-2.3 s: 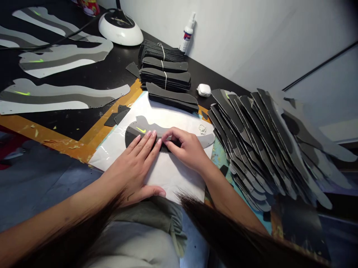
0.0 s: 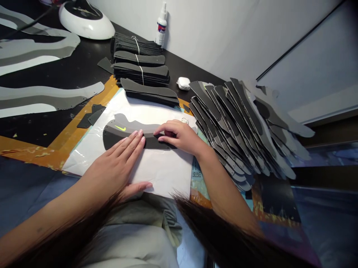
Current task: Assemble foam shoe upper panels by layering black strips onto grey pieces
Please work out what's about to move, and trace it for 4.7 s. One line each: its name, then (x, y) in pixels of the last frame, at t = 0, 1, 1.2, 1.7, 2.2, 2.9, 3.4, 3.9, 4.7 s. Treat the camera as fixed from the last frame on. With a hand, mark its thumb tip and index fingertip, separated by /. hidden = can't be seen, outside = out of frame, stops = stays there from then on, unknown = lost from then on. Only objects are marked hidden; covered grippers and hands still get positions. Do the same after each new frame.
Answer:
grey shoe panel with green logo and black strip: (147, 134) (145, 135) (144, 136) (134, 116) (135, 125) (120, 133) (135, 117) (128, 104) (128, 112)
left hand: (151, 184)/(146, 138) (91, 134)/(114, 129) (98, 136)/(115, 128) (91, 101)/(92, 106) (88, 120)/(83, 119) (37, 139)/(64, 150) (34, 97)/(91, 114) (70, 101)/(64, 97) (83, 112)/(68, 93)
right hand: (157, 139)/(155, 137) (152, 151)/(152, 133) (151, 149)/(150, 137) (177, 124)/(165, 127) (174, 128)/(163, 126) (169, 127)/(144, 122) (179, 123)/(154, 109) (177, 119)/(178, 92) (165, 125)/(144, 108)

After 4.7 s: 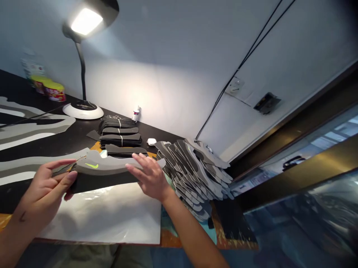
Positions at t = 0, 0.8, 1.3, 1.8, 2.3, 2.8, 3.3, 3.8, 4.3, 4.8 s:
grey shoe panel with green logo and black strip: (115, 169) (114, 169) (199, 161) stops
grey and white shoe panel with green logo: (28, 167) (28, 167) (28, 167) (8, 168) (37, 170) (106, 176) (113, 173) (115, 172) (119, 173) (123, 178)
left hand: (86, 174)/(72, 162) (82, 169)/(76, 156) unknown
right hand: (140, 174)/(125, 164) (127, 185)/(127, 157) (187, 164)/(197, 158) (175, 159)/(179, 147) (150, 177)/(147, 173) (150, 176)/(147, 172) (150, 176)/(146, 174) (146, 180)/(142, 172) (146, 181)/(142, 172) (143, 178)/(141, 172)

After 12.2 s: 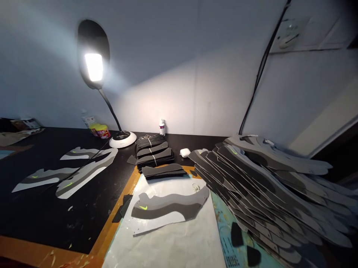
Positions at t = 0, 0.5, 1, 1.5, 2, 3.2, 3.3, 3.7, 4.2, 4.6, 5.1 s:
black foam strip: (163, 170) (163, 170) (163, 170) (165, 169) (164, 181) (163, 220) stops

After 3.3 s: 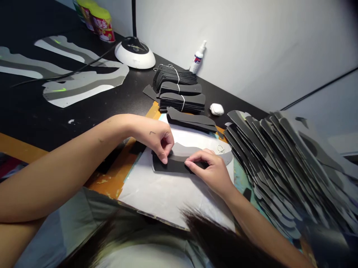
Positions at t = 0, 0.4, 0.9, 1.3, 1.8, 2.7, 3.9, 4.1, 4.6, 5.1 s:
left hand: (165, 164)/(161, 160) (163, 164)/(160, 160) (162, 162)/(160, 160) (162, 163)/(159, 160) (154, 152)/(154, 153) (152, 153)/(153, 152) (162, 160)/(158, 158) (165, 165)/(162, 162) (163, 164)/(162, 166) (170, 165)/(161, 165)

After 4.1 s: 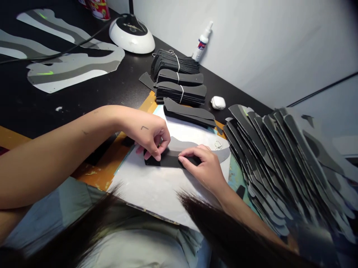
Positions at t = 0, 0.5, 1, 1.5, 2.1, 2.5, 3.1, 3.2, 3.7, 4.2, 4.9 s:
black foam strip: (172, 162) (172, 162) (173, 161) (175, 160) (176, 161) (177, 161) (179, 159) stops
left hand: (158, 159)/(154, 156) (156, 158)/(154, 160) (163, 160)/(154, 159) (165, 158)/(166, 161) (171, 165)/(168, 162) (177, 171)/(172, 160) (177, 161)/(184, 160) (176, 160)/(185, 160) (177, 160)/(183, 160) (178, 163)/(184, 160) (182, 164)/(184, 159)
right hand: (180, 157)/(178, 159) (180, 156)/(178, 159) (181, 156)/(179, 155) (185, 154)/(185, 157) (183, 154)/(183, 158) (186, 154)/(186, 156) (190, 154)/(189, 156) (191, 154)/(189, 156) (192, 156)/(188, 157) (189, 156)/(185, 147) (191, 167)/(187, 146)

